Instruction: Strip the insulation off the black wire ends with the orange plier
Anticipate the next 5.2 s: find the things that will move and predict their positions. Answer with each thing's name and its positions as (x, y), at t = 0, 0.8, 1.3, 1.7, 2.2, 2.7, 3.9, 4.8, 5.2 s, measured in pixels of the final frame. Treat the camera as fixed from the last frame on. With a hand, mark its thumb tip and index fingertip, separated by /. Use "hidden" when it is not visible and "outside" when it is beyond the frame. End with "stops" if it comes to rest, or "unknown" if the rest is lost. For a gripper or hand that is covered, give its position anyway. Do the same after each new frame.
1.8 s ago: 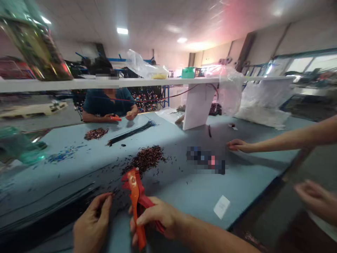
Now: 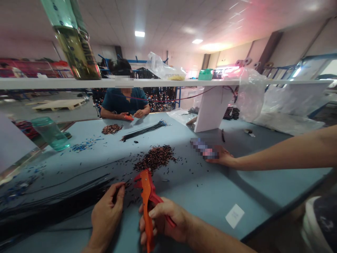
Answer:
orange and red wire stripping plier: (148, 195) (151, 202) (151, 203) (150, 205) (148, 207) (148, 204) (149, 206) (149, 201) (146, 204)
thin black wire: (71, 228) (61, 240) (64, 239) (62, 241) (62, 241) (62, 241) (60, 243) (68, 240) (71, 227)
left hand: (123, 187)/(124, 185) (124, 190)/(129, 190) (126, 192)/(131, 190) (126, 194)/(131, 198) (126, 196)/(130, 202) (124, 195)/(128, 200) (125, 198)/(129, 204) (133, 200)/(136, 206) (137, 199)/(142, 202)
right hand: (152, 217)/(141, 212) (153, 221)/(146, 215) (149, 227)/(153, 224) (149, 231)/(146, 220) (148, 236)/(146, 221) (152, 232)/(144, 218) (148, 237)/(146, 223) (146, 230)/(150, 226) (154, 227)/(142, 208)

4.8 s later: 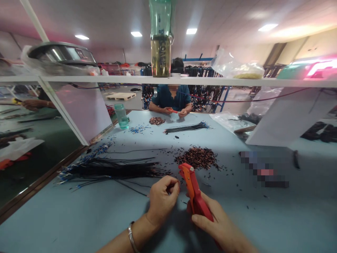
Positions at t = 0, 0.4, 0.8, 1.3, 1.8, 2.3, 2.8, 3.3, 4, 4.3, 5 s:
orange and red wire stripping plier: (194, 192) (189, 193) (187, 190) (183, 183) (187, 182) (197, 183) (200, 185) (197, 191) stops
thin black wire: (133, 190) (137, 182) (140, 180) (148, 177) (148, 177) (141, 179) (139, 179) (133, 183) stops
left hand: (177, 183)/(179, 190) (185, 184)/(185, 189) (187, 187)/(184, 191) (185, 186)/(180, 183) (187, 182)/(184, 182) (176, 176)/(174, 175) (171, 172)/(172, 174) (171, 173)/(174, 175) (174, 176)/(177, 178) (173, 176)/(176, 178) (173, 177)/(176, 180)
right hand: (191, 215)/(192, 213) (195, 217)/(185, 195) (197, 215)/(187, 190) (191, 207)/(191, 196) (193, 204)/(195, 201) (198, 204)/(190, 192) (201, 199)/(190, 190) (201, 206)/(189, 198) (205, 218)/(188, 203) (206, 220)/(189, 203) (206, 223)/(190, 204)

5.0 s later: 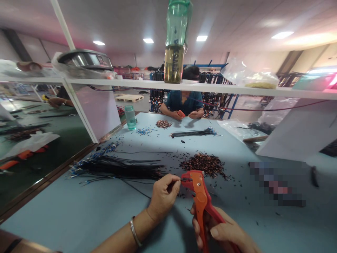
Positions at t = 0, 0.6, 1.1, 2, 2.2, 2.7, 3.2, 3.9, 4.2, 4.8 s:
orange and red wire stripping plier: (201, 200) (202, 200) (205, 203) (206, 205) (206, 204) (203, 202) (199, 197) (213, 185) (205, 195) (187, 204)
left hand: (179, 181)/(182, 185) (180, 182)/(182, 186) (180, 183)/(183, 187) (180, 184)/(184, 189) (180, 184)/(183, 188) (179, 183)/(182, 187) (179, 179)/(180, 180) (180, 176)/(177, 177) (180, 180)/(180, 186) (185, 189)/(181, 191)
right hand: (212, 232)/(195, 211) (213, 237)/(195, 214) (215, 241)/(198, 222) (215, 242)/(200, 224) (214, 240)/(200, 224) (206, 236)/(199, 222) (200, 230)/(196, 222) (212, 207)/(204, 190) (201, 217)/(201, 212) (202, 220)/(193, 195)

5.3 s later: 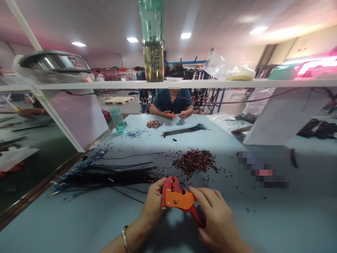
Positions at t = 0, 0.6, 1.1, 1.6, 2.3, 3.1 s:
orange and red wire stripping plier: (182, 200) (183, 196) (184, 196) (184, 195) (204, 182) (207, 195)
thin black wire: (130, 188) (132, 187) (133, 187) (133, 187) (127, 187) (119, 190)
left hand: (179, 190)/(176, 190) (185, 193)/(186, 198) (185, 194)/(186, 199) (188, 194)/(186, 201) (165, 177)/(169, 174) (160, 172)/(163, 170)
right hand: (200, 211)/(189, 190) (199, 212)/(189, 188) (198, 212)/(187, 192) (200, 215)/(191, 206) (204, 201)/(198, 194) (223, 212)/(210, 186)

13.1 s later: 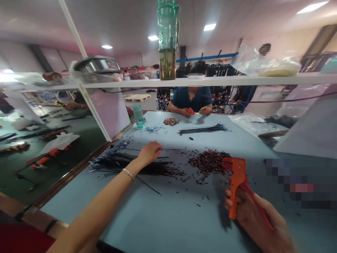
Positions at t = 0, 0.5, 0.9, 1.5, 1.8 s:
orange and red wire stripping plier: (240, 183) (236, 180) (233, 182) (224, 189) (218, 194)
thin black wire: (142, 149) (148, 147) (145, 180) (148, 183) (144, 185)
left hand: (161, 150)/(162, 151) (168, 146)/(166, 142) (177, 172)/(181, 174) (187, 171)/(190, 171) (182, 171)/(186, 172)
right hand: (250, 191)/(236, 186) (242, 188)/(229, 184) (241, 197)/(221, 181) (235, 209)/(216, 193) (231, 217)/(213, 203)

